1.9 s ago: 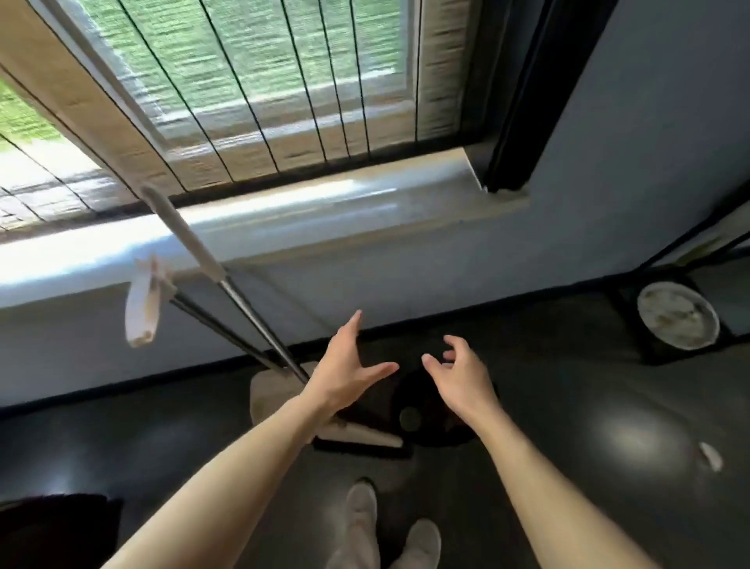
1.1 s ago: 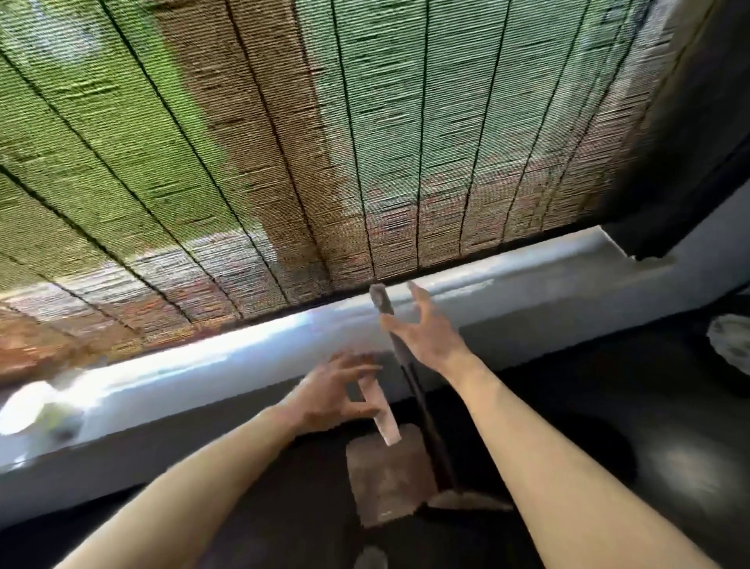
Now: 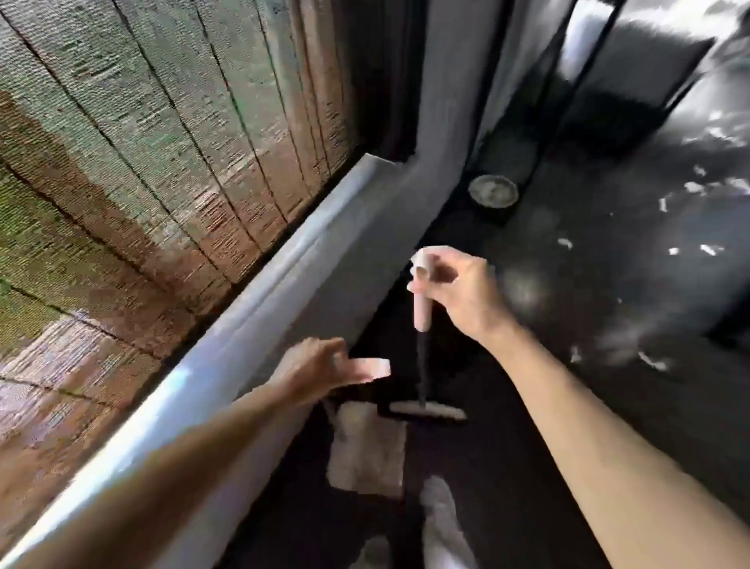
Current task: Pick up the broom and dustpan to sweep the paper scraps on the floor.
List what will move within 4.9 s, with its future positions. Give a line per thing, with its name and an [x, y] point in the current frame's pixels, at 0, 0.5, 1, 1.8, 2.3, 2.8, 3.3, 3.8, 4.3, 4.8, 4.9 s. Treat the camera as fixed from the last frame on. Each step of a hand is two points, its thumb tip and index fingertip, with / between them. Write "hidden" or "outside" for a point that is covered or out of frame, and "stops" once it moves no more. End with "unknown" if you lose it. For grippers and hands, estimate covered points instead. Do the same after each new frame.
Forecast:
broom with metal shaft and pale grip: [423, 350] [556, 453] [727, 562] outside outside outside hidden hidden outside hidden hidden
long-handled pink dustpan: [363, 443] [401, 439] [455, 450] [559, 497] [585, 508] outside outside outside outside outside outside
left hand: [373, 374]/[342, 362] [495, 421]/[512, 386] [614, 442]/[633, 401] [694, 483]/[735, 447] outside outside unknown
right hand: [408, 286]/[417, 277] [716, 469]/[729, 458] outside outside outside outside unknown

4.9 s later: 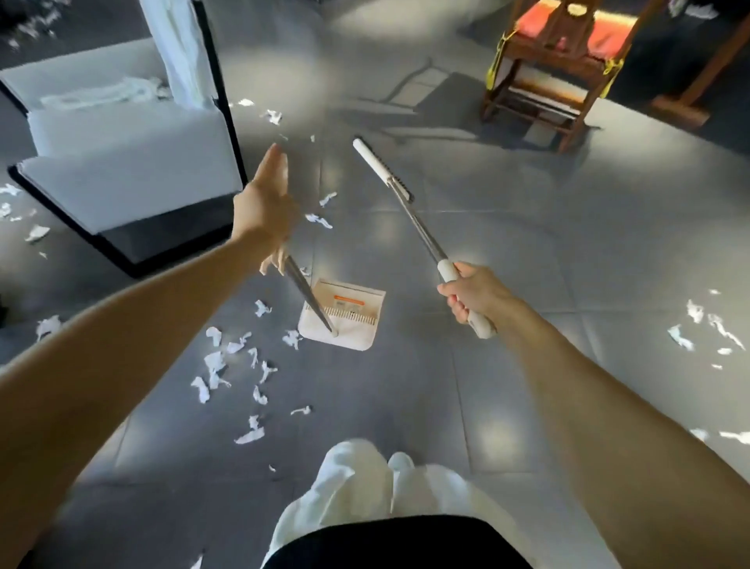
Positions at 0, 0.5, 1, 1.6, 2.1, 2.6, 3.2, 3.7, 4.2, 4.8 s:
broom with metal shaft and pale grip: [423, 235] [385, 56] outside outside outside outside outside outside outside outside
long-handled pink dustpan: [337, 314] [355, 102] [325, 2] outside outside outside outside outside outside outside
left hand: [275, 202]/[285, 151] [312, 22]/outside outside outside outside outside outside outside outside outside
right hand: [440, 292]/[442, 276] [403, 89]/[400, 86] outside outside outside outside outside outside outside outside

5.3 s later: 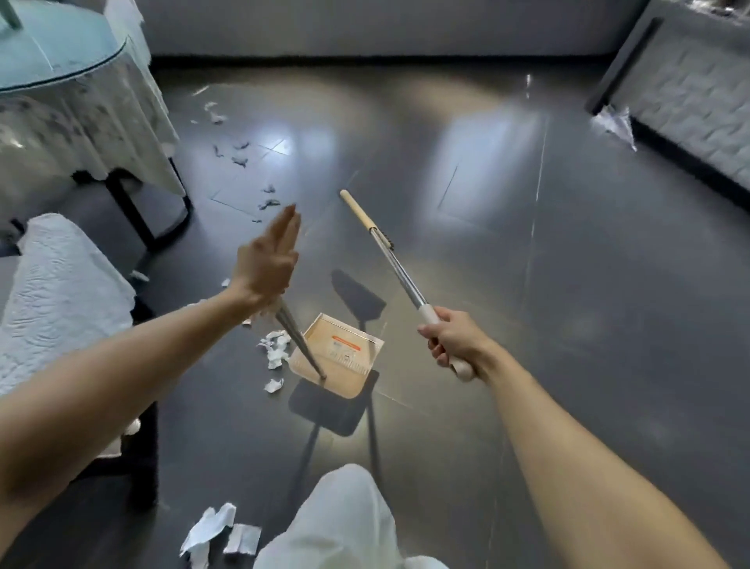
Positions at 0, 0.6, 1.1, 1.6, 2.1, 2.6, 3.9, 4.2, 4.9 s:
broom with metal shaft and pale grip: [405, 282] [357, 111] [329, 39] [288, 4] outside outside [234, 16] [250, 29] [255, 24]
long-handled pink dustpan: [334, 354] [326, 151] [314, 63] [281, 15] outside outside [267, 11] [266, 18] [270, 28]
large crumpled white paper scrap: [218, 117] [218, 117] [218, 117] [218, 117] [218, 117] [218, 117] [218, 117] [236, 108] [251, 27]
left hand: [289, 251]/[292, 204] [291, 92]/[284, 66] [279, 24]/[267, 3] outside outside outside [261, 12]/[247, 1] [262, 21]/[248, 11] [266, 29]/[251, 21]
right hand: [421, 332]/[419, 323] [376, 130]/[371, 132] [344, 52]/[341, 53] [301, 13]/[300, 14] outside outside/[244, 2] [247, 14]/[244, 19] [267, 28]/[262, 34] [272, 22]/[270, 27]

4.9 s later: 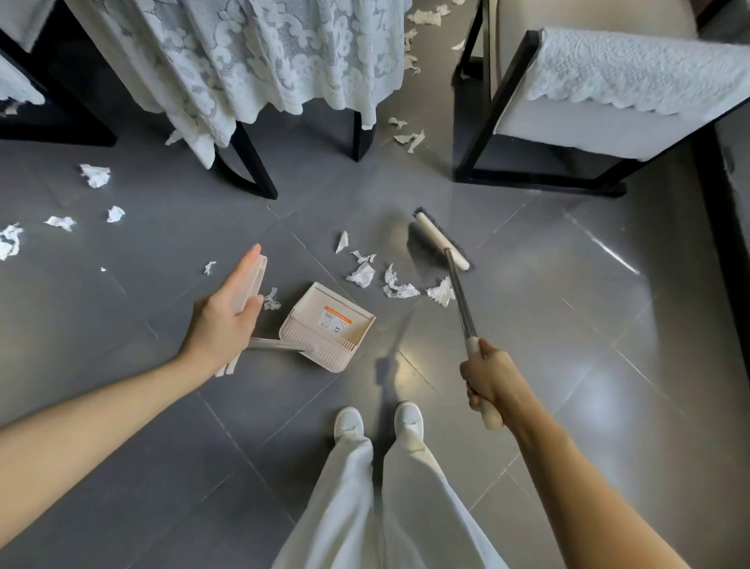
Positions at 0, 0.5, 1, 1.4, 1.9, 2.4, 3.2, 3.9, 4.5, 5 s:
broom with metal shaft and pale grip: [463, 310] [410, 315] [406, 258] [409, 296] [417, 385] [392, 454] [287, 408] [135, 421] [83, 331] [30, 330]
long-handled pink dustpan: [323, 328] [320, 334] [333, 313] [341, 323] [315, 395] [311, 431] [196, 489] [26, 439] outside outside
large crumpled white paper scrap: [441, 292] [381, 294] [375, 271] [376, 287] [350, 370] hidden hidden hidden hidden hidden
small pointed white paper scrap: [342, 242] [342, 242] [342, 242] [341, 261] hidden hidden hidden hidden hidden hidden
twisted white paper scrap: [240, 291] [240, 291] [240, 291] [240, 291] [240, 291] [240, 291] [240, 291] [60, 378] hidden hidden
left hand: [256, 296]/[254, 245] [251, 292]/[249, 239] [268, 284]/[261, 230] [273, 284]/[264, 232] [258, 334]/[256, 281] [256, 363]/[256, 309] [77, 443]/[43, 392] outside outside outside
right hand: [476, 373]/[467, 360] [418, 367]/[410, 353] [441, 294]/[427, 286] [441, 337]/[432, 325] [465, 450]/[443, 407] [425, 534]/[411, 503] [331, 456]/[319, 457] [167, 476]/[168, 459] [126, 377]/[127, 366] [72, 356]/[79, 354]

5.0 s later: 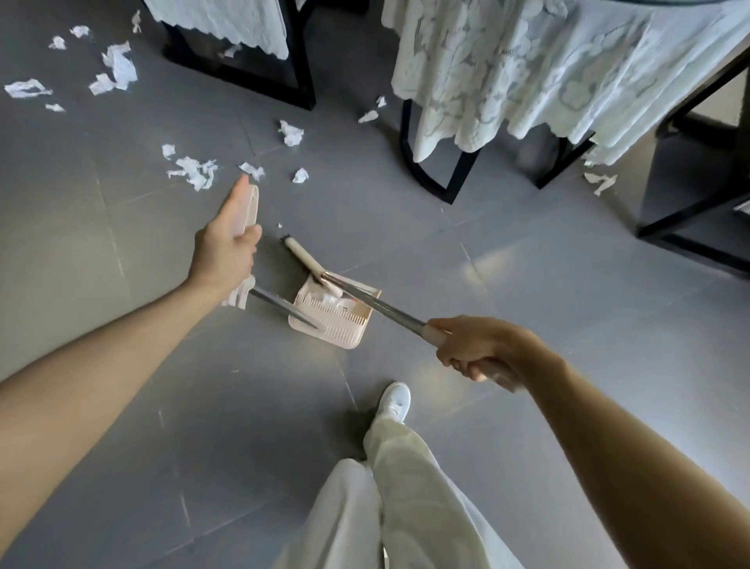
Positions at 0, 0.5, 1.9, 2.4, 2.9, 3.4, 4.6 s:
broom with metal shaft and pale grip: [396, 314] [401, 201] outside outside outside outside [614, 187]
long-handled pink dustpan: [332, 312] [321, 207] outside outside outside outside [552, 201]
left hand: [249, 229]/[242, 172] [259, 142]/[260, 80] outside outside outside outside [496, 157]/[500, 106]
right hand: [449, 358]/[432, 350] [438, 257]/[423, 242] outside outside outside outside [660, 209]/[636, 217]

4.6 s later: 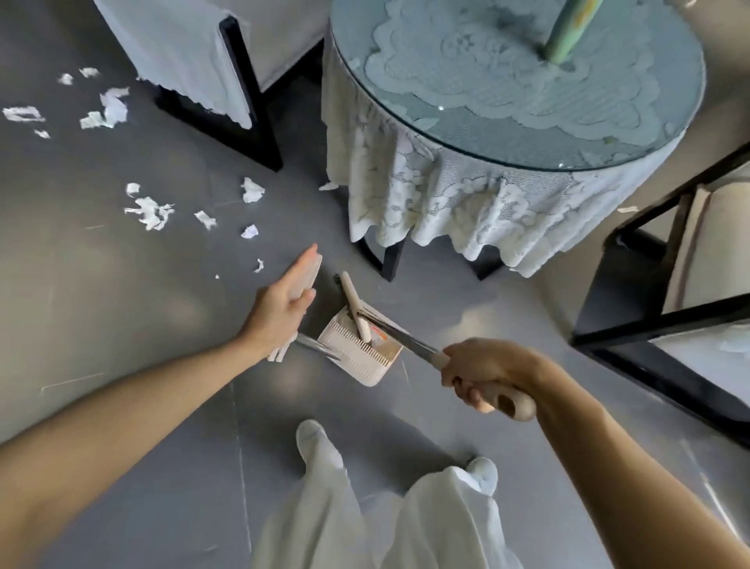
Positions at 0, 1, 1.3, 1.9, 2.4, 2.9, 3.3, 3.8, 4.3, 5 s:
broom with metal shaft and pale grip: [412, 344] [290, 130] [272, 132] [229, 86] [233, 84] [121, 112] [4, 121] outside outside outside
long-handled pink dustpan: [359, 344] [173, 164] [169, 140] [114, 68] [119, 22] [15, 13] outside outside outside outside
narrow white paper scrap: [329, 185] [296, 150] [289, 157] [277, 169] [277, 169] hidden hidden hidden hidden hidden
left hand: [309, 293]/[313, 247] [99, 132]/[79, 75] [99, 100]/[86, 45] [94, 23]/outside outside outside outside outside outside outside
right hand: [442, 380]/[432, 378] [308, 159]/[307, 162] [295, 159]/[289, 156] [237, 119]/[230, 111] [226, 109]/[230, 113] [82, 138]/[113, 145] outside outside outside outside

